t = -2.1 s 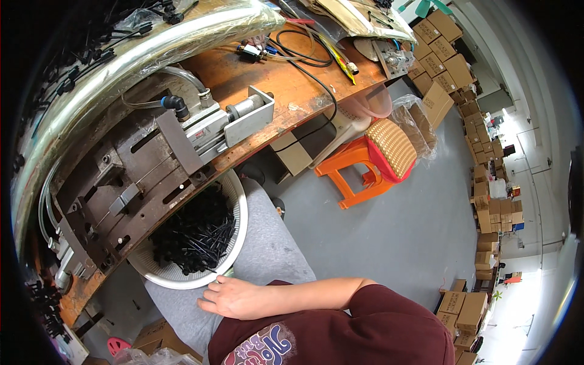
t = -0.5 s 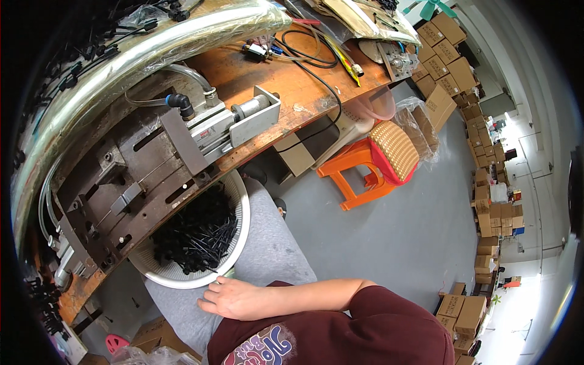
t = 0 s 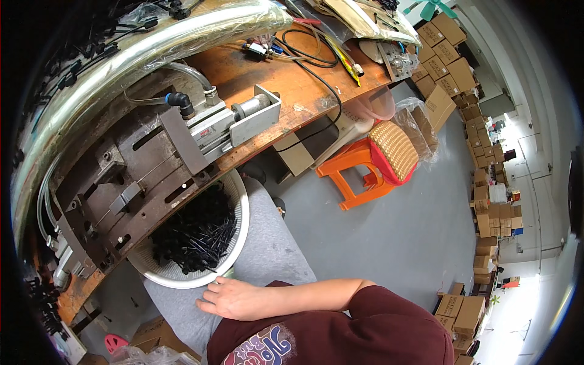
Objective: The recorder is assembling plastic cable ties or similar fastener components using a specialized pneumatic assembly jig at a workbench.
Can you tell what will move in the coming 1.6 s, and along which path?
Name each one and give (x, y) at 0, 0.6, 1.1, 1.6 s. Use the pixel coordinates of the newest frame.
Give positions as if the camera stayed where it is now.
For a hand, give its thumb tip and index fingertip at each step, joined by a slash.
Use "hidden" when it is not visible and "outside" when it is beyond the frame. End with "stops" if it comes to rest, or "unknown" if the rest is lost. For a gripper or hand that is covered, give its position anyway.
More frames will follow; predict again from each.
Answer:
right hand: (220, 310)/(200, 300) (224, 310)/(203, 301) (191, 291)/(179, 285) (186, 282)/(182, 285)

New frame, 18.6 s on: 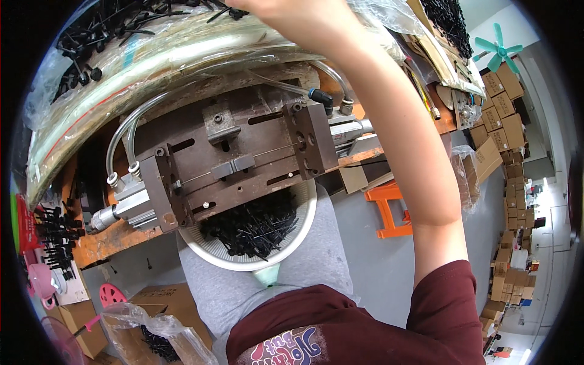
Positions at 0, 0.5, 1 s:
thin dark metal pin: hidden (199, 276) (220, 281)
right hand: outside (192, 204)/(179, 191) (223, 275)/(216, 266)

